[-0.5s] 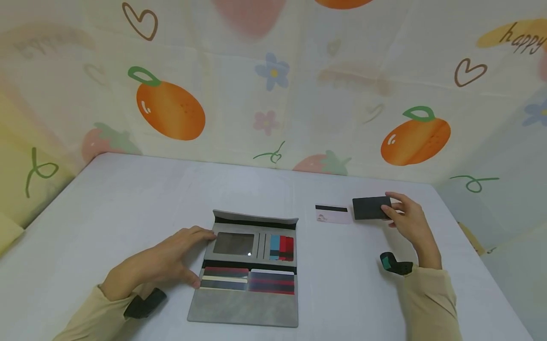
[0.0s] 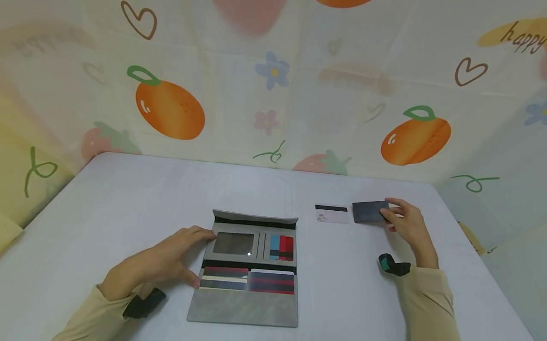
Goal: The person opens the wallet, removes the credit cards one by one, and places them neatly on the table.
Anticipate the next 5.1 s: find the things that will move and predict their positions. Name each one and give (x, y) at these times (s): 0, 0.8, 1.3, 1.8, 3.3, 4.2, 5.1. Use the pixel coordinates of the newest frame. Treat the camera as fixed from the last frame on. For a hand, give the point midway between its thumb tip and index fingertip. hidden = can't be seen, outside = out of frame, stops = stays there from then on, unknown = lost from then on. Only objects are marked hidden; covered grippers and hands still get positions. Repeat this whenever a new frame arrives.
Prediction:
right hand: (376, 204) (374, 211) (376, 211) (359, 209) (320, 217) (292, 230) (269, 246)

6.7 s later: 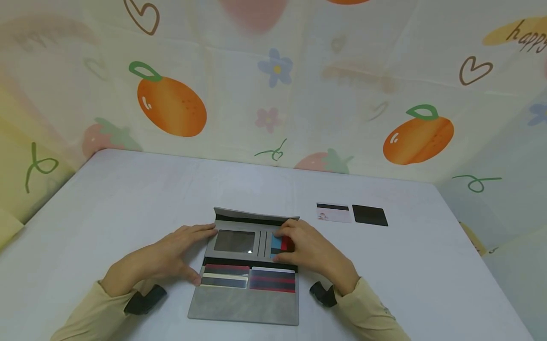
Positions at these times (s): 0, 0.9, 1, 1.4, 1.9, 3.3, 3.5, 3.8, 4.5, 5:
blue card with black stripe: (277, 244) (281, 244) (281, 244) (283, 244) (285, 244) (287, 241) (289, 239) (291, 236) (311, 224) (334, 214)
right hand: (269, 247) (277, 247) (277, 247) (283, 247) (284, 244) (293, 241) (293, 238) (294, 234) (312, 218) (334, 207)

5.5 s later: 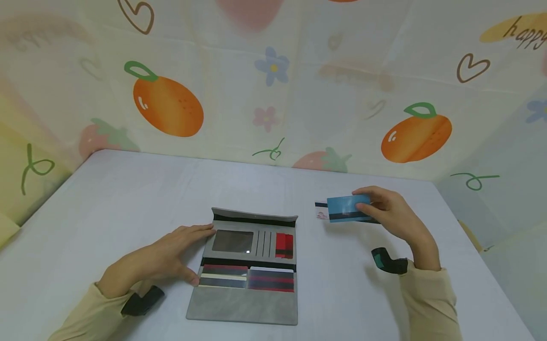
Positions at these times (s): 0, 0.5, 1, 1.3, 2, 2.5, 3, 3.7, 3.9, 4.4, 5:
blue card with black stripe: (350, 208) (368, 205) (377, 205) (384, 206) (399, 208) (410, 213) (409, 216) stops
right hand: (349, 200) (367, 196) (377, 198) (384, 198) (402, 199) (415, 201) (416, 206) (413, 213) (414, 213) (414, 212) (392, 207)

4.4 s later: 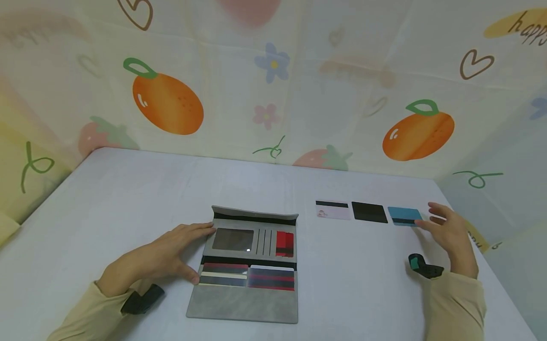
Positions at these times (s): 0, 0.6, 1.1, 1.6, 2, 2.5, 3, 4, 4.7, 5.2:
right hand: (415, 211) (394, 205) (372, 204) (354, 204) (347, 204) (324, 217) (299, 233) (275, 243) (275, 247) (278, 247)

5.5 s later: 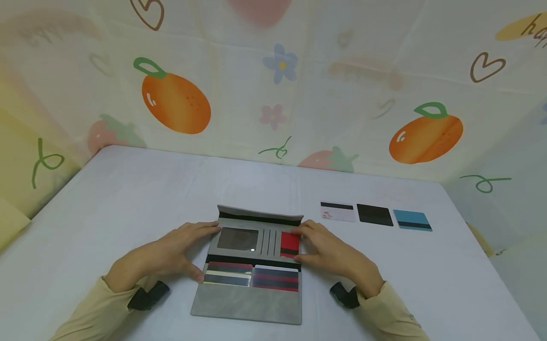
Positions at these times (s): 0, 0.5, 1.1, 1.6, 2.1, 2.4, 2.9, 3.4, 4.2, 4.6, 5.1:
red card with black stripe: (290, 244) (291, 245) (293, 245) (296, 246) (300, 247) (303, 247) (307, 247) (321, 242) (339, 235) stops
right hand: (289, 245) (288, 246) (292, 247) (296, 249) (303, 248) (310, 243) (311, 241) (322, 234) (339, 227) stops

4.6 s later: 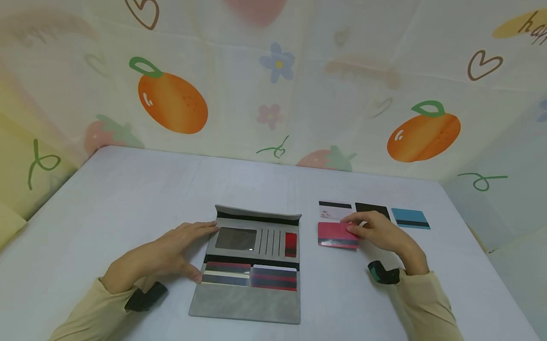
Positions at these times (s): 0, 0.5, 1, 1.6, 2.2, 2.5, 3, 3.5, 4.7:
right hand: (338, 226) (340, 227) (342, 232) (342, 230) (341, 227) (333, 226) (317, 228) (301, 237) (288, 248)

